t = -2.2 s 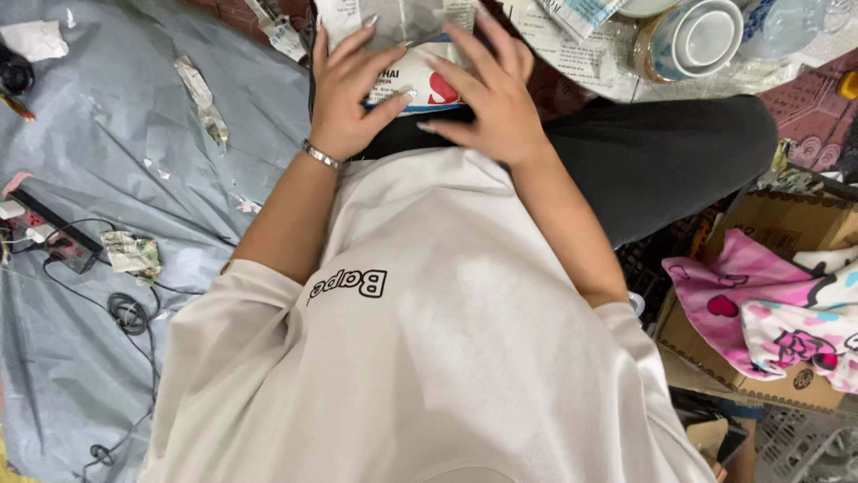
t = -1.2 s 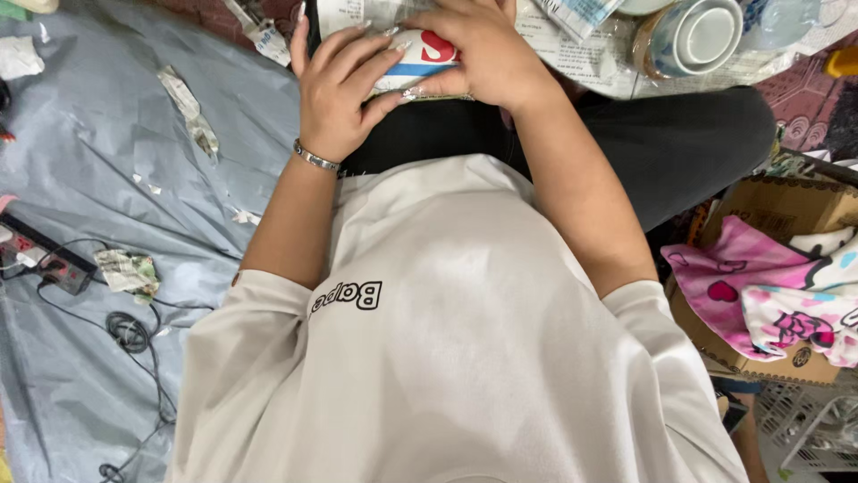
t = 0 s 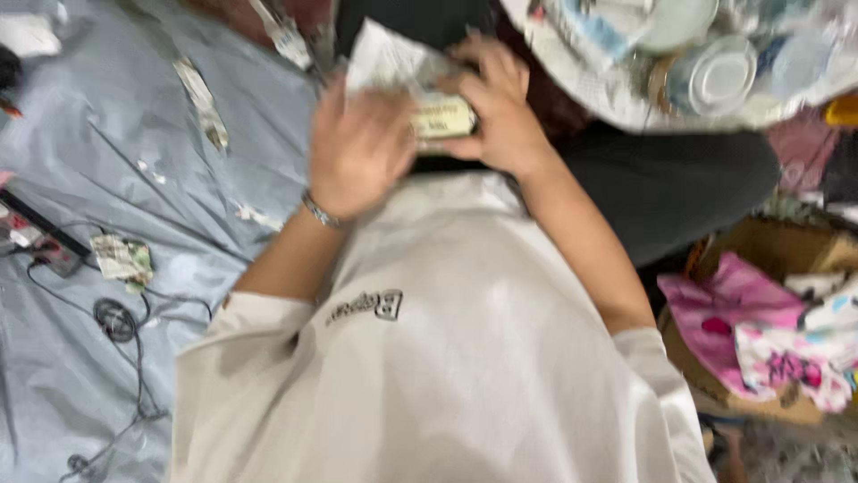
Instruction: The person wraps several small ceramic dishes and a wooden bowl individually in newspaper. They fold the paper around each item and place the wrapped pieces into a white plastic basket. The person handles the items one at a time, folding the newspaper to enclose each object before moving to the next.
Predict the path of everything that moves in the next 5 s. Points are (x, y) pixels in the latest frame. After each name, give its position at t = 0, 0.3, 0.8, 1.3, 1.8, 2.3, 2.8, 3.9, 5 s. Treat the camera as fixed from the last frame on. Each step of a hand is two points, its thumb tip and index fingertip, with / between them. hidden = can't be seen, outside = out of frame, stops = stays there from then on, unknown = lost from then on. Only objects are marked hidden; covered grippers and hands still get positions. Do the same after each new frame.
item wrapped in green and yellow printed newspaper: (429, 115) (430, 101) (428, 58) (444, 54) (463, 84) (491, 92) (492, 77) (499, 87) (520, 95)
right hand: (436, 144)/(440, 85) (442, 115)/(451, 60) (453, 110)/(457, 27) (441, 95)/(469, 14) (492, 66)/(483, 45) (498, 94)/(532, 19) (495, 92)/(527, 46) (511, 85)/(528, 86) (532, 90)/(543, 67)

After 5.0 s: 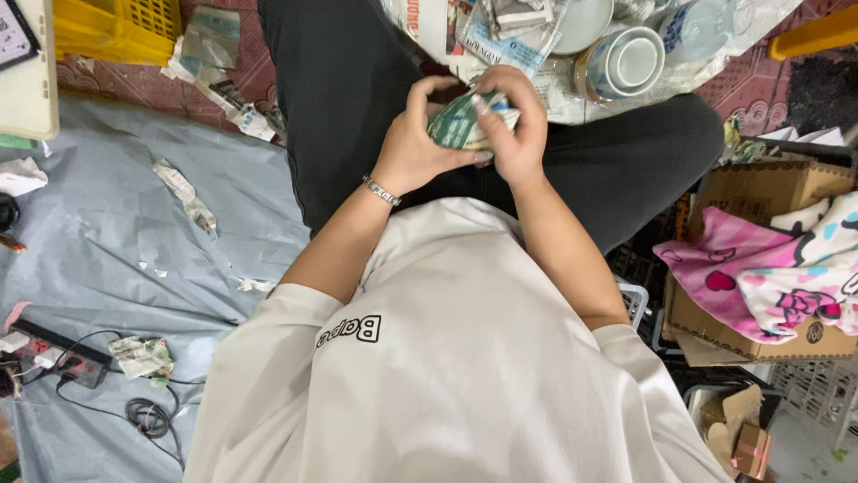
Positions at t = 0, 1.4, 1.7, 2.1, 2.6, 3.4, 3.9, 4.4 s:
item wrapped in green and yellow printed newspaper: (469, 122) (470, 205) (484, 163) (467, 172) (464, 131) (573, 37) (520, 7) (509, 7)
left hand: (483, 156)/(445, 82) (441, 220)/(493, 156) (474, 190)/(483, 137) (483, 214)/(469, 135) (478, 157)/(453, 93) (538, 61)/outside (506, 53)/(509, 10) (481, 49)/outside
right hand: (478, 115)/(483, 93) (485, 244)/(481, 210) (501, 193)/(497, 152) (461, 177)/(456, 153) (476, 107)/(474, 88) (647, 36)/(620, 13) outside outside

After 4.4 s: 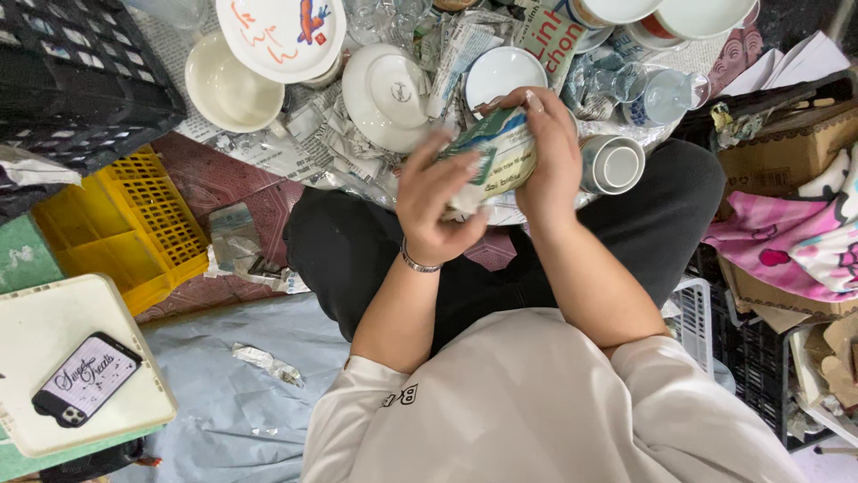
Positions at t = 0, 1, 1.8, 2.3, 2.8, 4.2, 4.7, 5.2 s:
item wrapped in green and yellow printed newspaper: (493, 157) (458, 175) (427, 214) (452, 214) (447, 190) hidden hidden hidden
left hand: (485, 200)/(470, 166) (417, 165)/(420, 135) (417, 160)/(448, 144) (425, 154)/(448, 146) (396, 145)/(422, 139) (497, 206)/(496, 163) (509, 215)/(496, 171) (493, 170)/(468, 125)
right hand: (537, 111)/(508, 105) (473, 188)/(469, 162) (476, 297)/(394, 229) (460, 254)/(427, 212) (443, 237)/(424, 172) unknown

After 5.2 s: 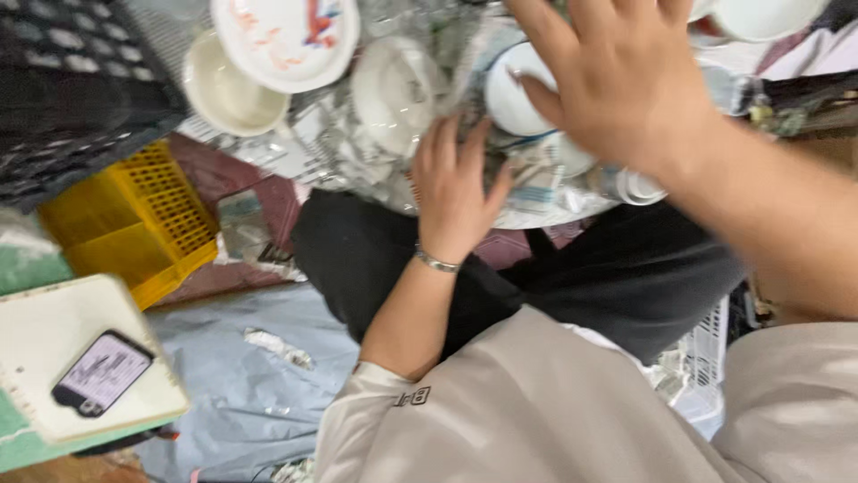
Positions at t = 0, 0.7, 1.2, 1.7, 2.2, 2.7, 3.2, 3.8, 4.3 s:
newspaper sheet with blue patch and red headline: (480, 51) (480, 51) (480, 51) (460, 86) (566, 135) (518, 147) (538, 202) (505, 254) (503, 256)
left hand: (510, 168)/(486, 120) (467, 113)/(432, 77) (446, 95)/(420, 77) (415, 106)/(396, 91) (541, 213)/(513, 109) (435, 135)/(441, 144) (443, 160)/(448, 184) (418, 207)/(436, 234) (454, 231)/(453, 235)
right hand: (555, 87)/(546, 15) (543, 129)/(535, 104) (517, 149)/(511, 107) (517, 151)/(519, 103) (538, 133)/(541, 121) (566, 136)/(563, 155) (560, 206)/(590, 142) (512, 208)/(524, 198) (526, 201)/(553, 162)

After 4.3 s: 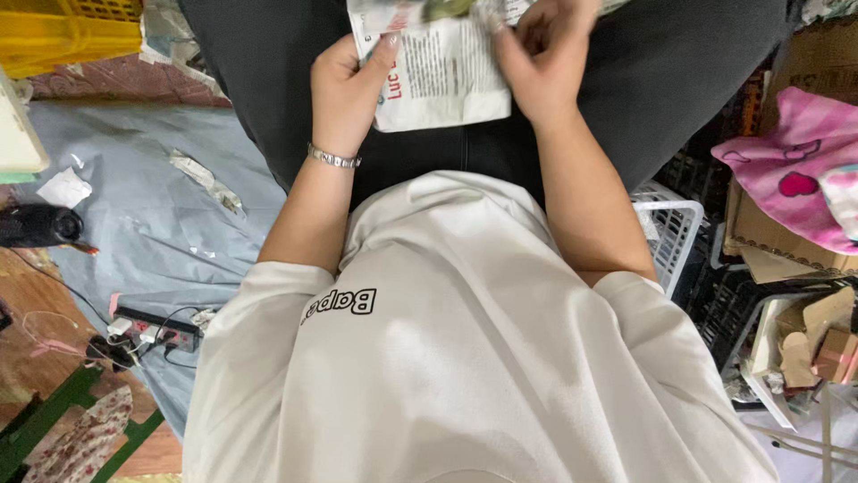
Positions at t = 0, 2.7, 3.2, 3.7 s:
newspaper sheet with blue patch and red headline: (436, 60) (326, 70) (332, 90) (277, 106)
left hand: (398, 44)/(400, 58) (415, 94)/(377, 17) (426, 103)/(394, 25) (372, 75)/(356, 31)

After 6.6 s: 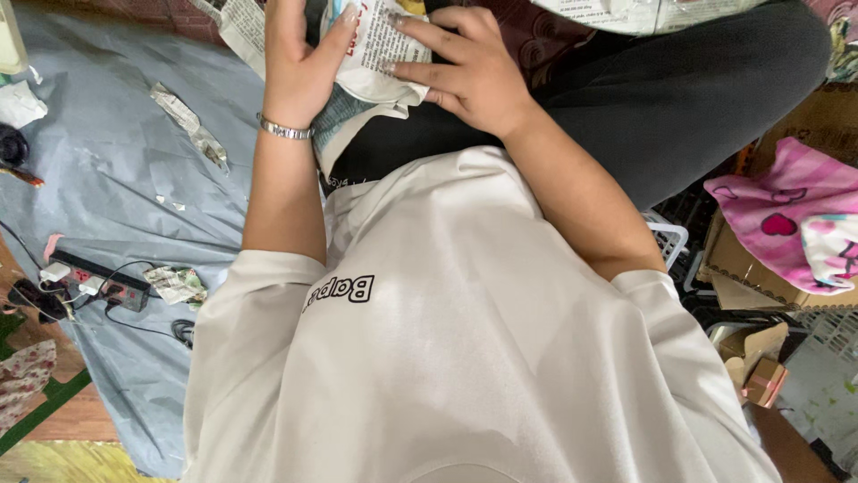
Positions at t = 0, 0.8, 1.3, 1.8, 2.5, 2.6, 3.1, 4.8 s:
newspaper sheet with blue patch and red headline: (365, 60) (333, 37) (342, 28) (348, 35) outside outside (339, 12) (383, 15)
left hand: (346, 19)/outside (370, 93)/(386, 60) (378, 96)/(368, 73) (358, 63)/outside (382, 92)/(320, 22) (367, 72)/(314, 11) (287, 92)/(283, 58) outside
right hand: (417, 102)/(399, 71) (401, 88)/(396, 44) (400, 93)/(387, 63) (400, 93)/(377, 77) (422, 83)/(405, 65) (424, 84)/(407, 64) (421, 78)/(402, 59) (413, 88)/(382, 81)

